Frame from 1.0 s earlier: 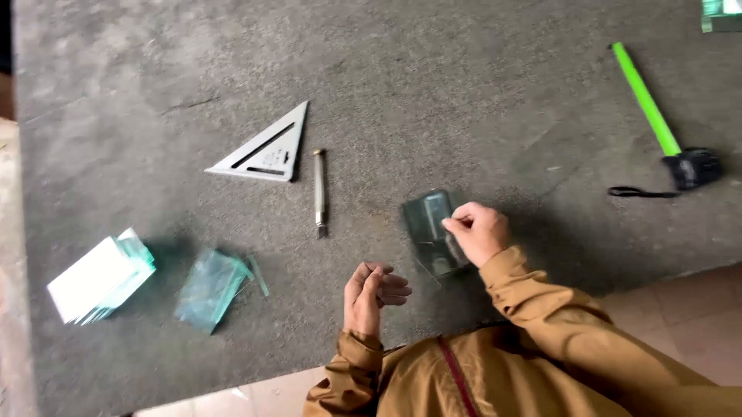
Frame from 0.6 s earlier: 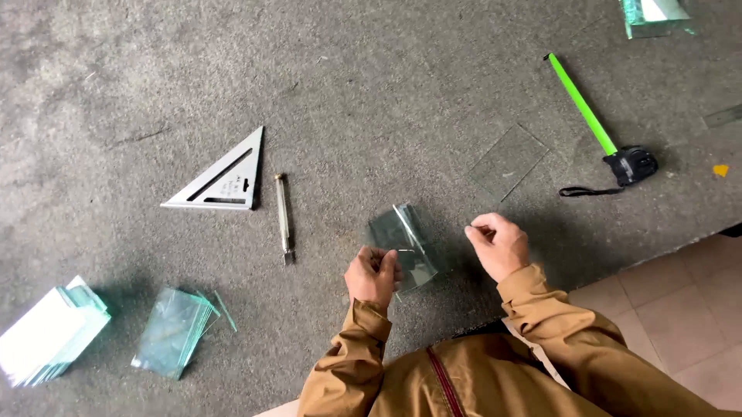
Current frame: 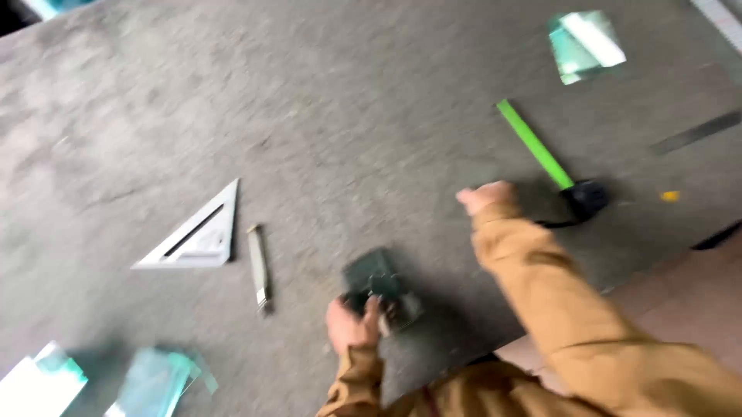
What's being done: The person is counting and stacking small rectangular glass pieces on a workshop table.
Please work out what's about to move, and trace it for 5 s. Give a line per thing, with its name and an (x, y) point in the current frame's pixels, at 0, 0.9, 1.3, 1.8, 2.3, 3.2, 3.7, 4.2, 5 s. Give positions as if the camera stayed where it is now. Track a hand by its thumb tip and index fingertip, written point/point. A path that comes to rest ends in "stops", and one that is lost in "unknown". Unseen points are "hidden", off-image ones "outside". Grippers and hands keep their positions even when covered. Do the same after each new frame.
stack of dark green rectangular glass pieces: (380, 291) (385, 291) (360, 291) (378, 300) (384, 290) (405, 293) (198, 365) (172, 388) (154, 402)
left hand: (373, 299)/(353, 302) (355, 287)/(352, 298) (352, 307)/(317, 295) (357, 315)/(340, 299) (321, 340)/(265, 308) (173, 403)/(107, 359) outside (146, 412)/outside outside/(68, 410)
right hand: (464, 197)/(480, 201) (372, 307)/(396, 288) (375, 305)/(376, 288) (394, 319)/(413, 261) (398, 295)/(399, 284) (409, 290)/(407, 276) (165, 364)/(193, 328) (118, 384)/(147, 325) outside/(98, 376)

